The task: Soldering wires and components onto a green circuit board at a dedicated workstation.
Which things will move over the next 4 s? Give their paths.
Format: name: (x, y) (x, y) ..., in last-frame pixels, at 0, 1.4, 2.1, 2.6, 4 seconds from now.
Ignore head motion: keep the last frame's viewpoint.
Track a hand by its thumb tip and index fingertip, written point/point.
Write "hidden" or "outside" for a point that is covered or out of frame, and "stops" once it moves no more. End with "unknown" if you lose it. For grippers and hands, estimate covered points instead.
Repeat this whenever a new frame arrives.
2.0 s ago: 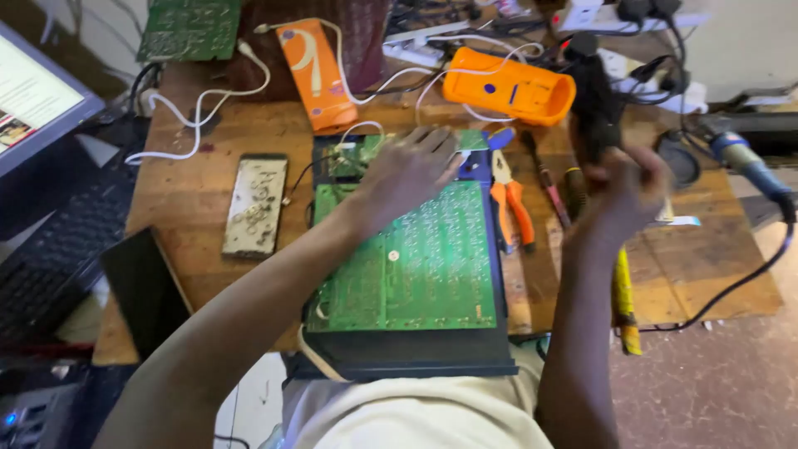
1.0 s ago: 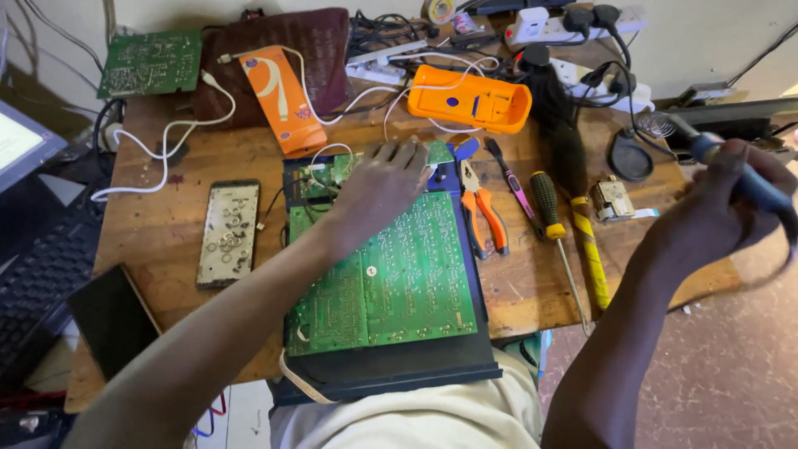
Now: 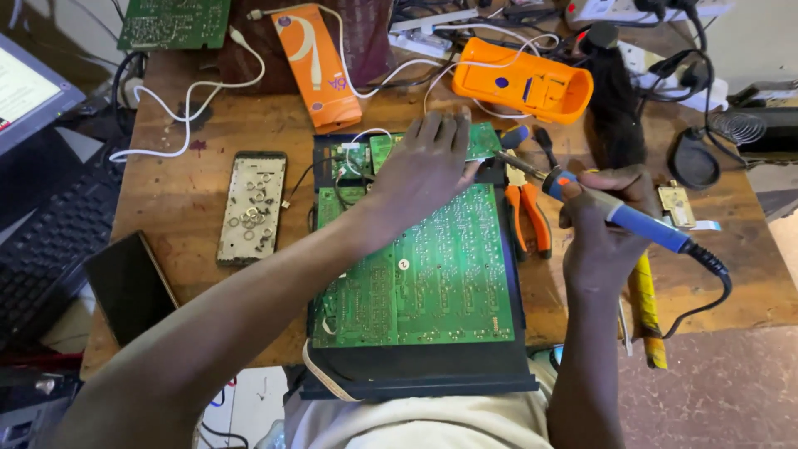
blue soldering iron: (598, 206) (579, 222) (575, 223) (577, 210) (581, 194)
left hand: (479, 162)/(465, 107) (480, 173)/(459, 113) (472, 165)/(460, 120) (480, 173)/(460, 116) (480, 173)/(450, 120)
right hand: (575, 186)/(587, 190) (557, 205)/(574, 214) (551, 202)/(572, 210) (554, 187)/(564, 198) (559, 173)/(558, 179)

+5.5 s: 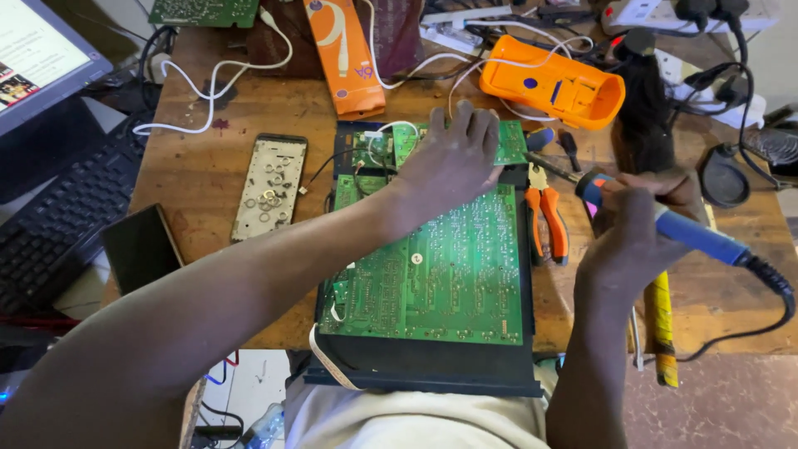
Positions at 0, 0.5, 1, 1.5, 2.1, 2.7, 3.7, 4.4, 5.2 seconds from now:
blue soldering iron: (638, 210) (615, 208) (630, 221) (645, 224) (648, 222) (656, 223) (677, 224) (754, 244) outside
left hand: (505, 171)/(482, 114) (502, 174)/(477, 119) (502, 173)/(483, 114) (501, 179)/(490, 113) (504, 175)/(480, 115) (501, 155)/(494, 132) (498, 164)/(495, 135) (503, 163)/(501, 126) (497, 162)/(504, 124)
right hand: (620, 190)/(631, 199) (592, 187)/(598, 198) (610, 200)/(623, 212) (623, 203)/(634, 215) (627, 203)/(637, 216) (638, 203)/(645, 217) (660, 205)/(670, 219) (744, 223)/(763, 250) outside

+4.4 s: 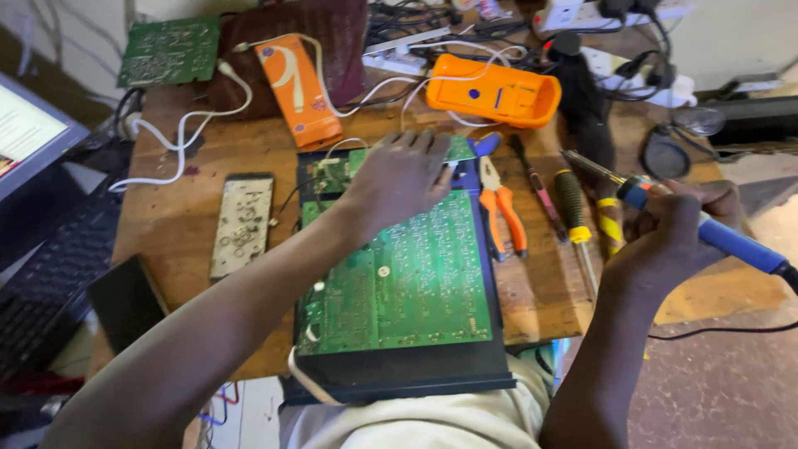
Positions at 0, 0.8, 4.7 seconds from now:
blue soldering iron: (676, 212) (786, 254) (639, 185)
left hand: (452, 170)/(446, 136) (448, 170)/(449, 135) (264, 231)/(254, 232)
right hand: (664, 195)/(684, 216) (785, 233)/(792, 262) (658, 177)/(652, 192)

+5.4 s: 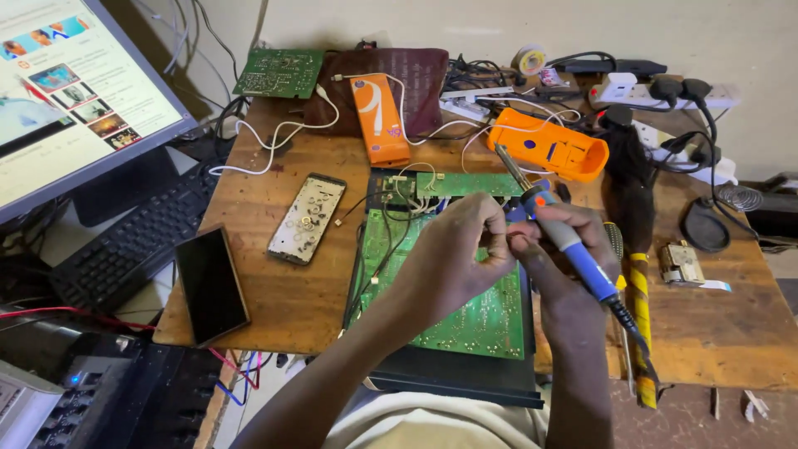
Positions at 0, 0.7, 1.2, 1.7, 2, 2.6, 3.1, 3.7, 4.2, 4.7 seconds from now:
blue soldering iron: (557, 227) (565, 230) (622, 222) (613, 223) (608, 223) (603, 221) (618, 221) (606, 218) stops
thin piece of solder wire: (509, 236) (509, 240) (510, 211) (510, 191) stops
left hand: (501, 240)/(496, 238) (503, 247)/(503, 240) (488, 187)/(493, 178) (492, 194)/(499, 180) (497, 192)/(501, 186) (499, 193)/(501, 187) (502, 188)/(492, 200) (502, 185)/(495, 196) stops
right hand: (515, 235)/(544, 208) (524, 235)/(551, 223) (626, 211)/(612, 192) (611, 204)/(599, 203) (605, 203)/(597, 205) (599, 203)/(591, 206) (617, 203)/(603, 202) (602, 198)/(589, 205) stops

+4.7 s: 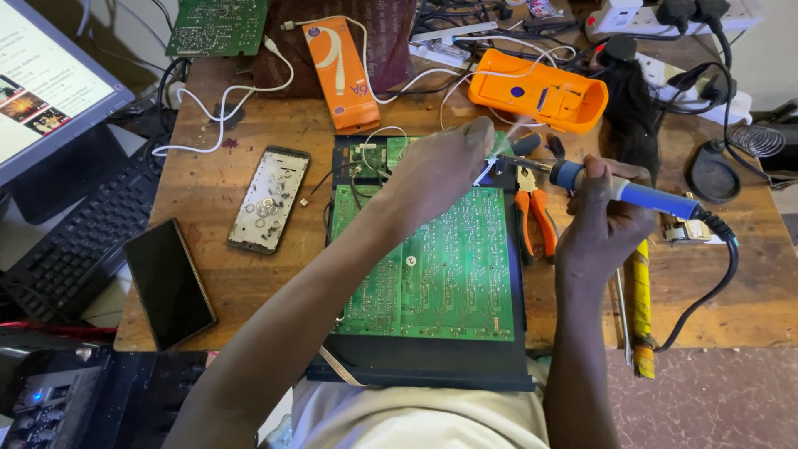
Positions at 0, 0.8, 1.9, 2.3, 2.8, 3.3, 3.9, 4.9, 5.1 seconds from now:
blue soldering iron: (601, 185) (614, 184) (605, 175) (605, 176) (607, 176) (606, 176) (610, 176) (605, 166) (603, 167)
left hand: (482, 155)/(479, 162) (469, 148)/(471, 164) (482, 147)/(481, 157) (480, 146)/(479, 157) (477, 146)/(481, 156) (474, 145)/(483, 160) (478, 154)/(489, 149) (471, 175)/(468, 118) (470, 177)/(467, 117)
right hand: (597, 161)/(580, 171) (611, 159)/(596, 163) (596, 150)/(583, 166) (598, 150)/(586, 161) (597, 148)/(583, 173) (600, 151)/(586, 160) (604, 152)/(594, 160) (601, 146)/(589, 153) (598, 146)/(585, 156)

